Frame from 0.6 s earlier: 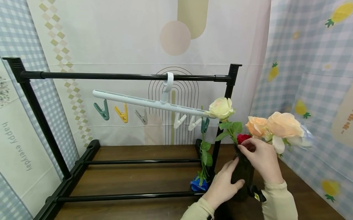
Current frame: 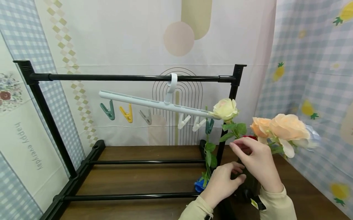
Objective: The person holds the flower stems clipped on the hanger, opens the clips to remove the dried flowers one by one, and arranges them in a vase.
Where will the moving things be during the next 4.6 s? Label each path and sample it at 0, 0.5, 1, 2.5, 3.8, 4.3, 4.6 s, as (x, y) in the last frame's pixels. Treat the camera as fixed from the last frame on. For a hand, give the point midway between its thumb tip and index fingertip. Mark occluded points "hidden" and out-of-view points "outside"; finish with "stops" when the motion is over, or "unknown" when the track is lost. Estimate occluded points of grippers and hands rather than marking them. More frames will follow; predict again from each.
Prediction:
deep blue rose with leafy stem: (207, 169) (207, 169) (205, 176) (181, 176) (147, 159) (148, 156) (150, 162)
left hand: (245, 171) (222, 158) (214, 153) (203, 144) (186, 148) (187, 154) (189, 156)
right hand: (233, 145) (211, 143) (210, 123) (212, 131) (209, 132) (202, 144) (199, 154)

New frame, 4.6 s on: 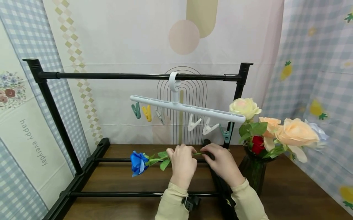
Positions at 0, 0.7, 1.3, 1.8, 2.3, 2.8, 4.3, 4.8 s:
deep blue rose with leafy stem: (155, 160) (158, 160) (162, 159) (169, 158) (169, 162) (181, 137) (249, 90) (259, 96)
left hand: (193, 155) (195, 155) (207, 155) (225, 165) (255, 193) (266, 209) (245, 169) (249, 170)
right hand: (204, 154) (199, 159) (206, 156) (214, 156) (211, 158) (221, 156) (256, 127) (261, 129)

